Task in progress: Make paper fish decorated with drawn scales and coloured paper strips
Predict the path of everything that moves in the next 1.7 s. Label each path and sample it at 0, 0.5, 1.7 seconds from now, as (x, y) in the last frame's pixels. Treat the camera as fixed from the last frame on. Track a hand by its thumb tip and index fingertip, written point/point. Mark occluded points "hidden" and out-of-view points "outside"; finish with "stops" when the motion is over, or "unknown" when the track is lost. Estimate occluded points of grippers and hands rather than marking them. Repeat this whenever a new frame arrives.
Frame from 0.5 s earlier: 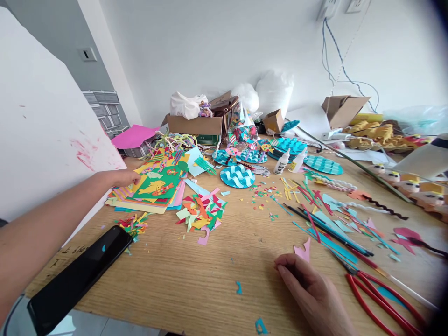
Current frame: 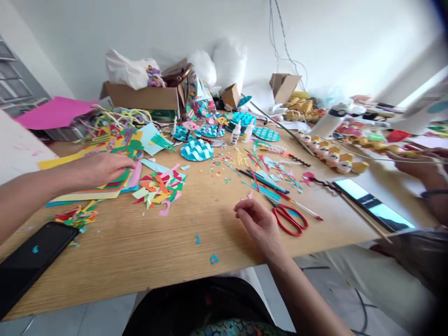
curved blue paper scrap: (214, 259) (214, 259) (198, 223)
left hand: (127, 174)/(133, 170) (189, 212)/(190, 215) (169, 191)/(173, 188)
right hand: (238, 210)/(235, 211) (239, 261)/(229, 259) (199, 228)/(192, 227)

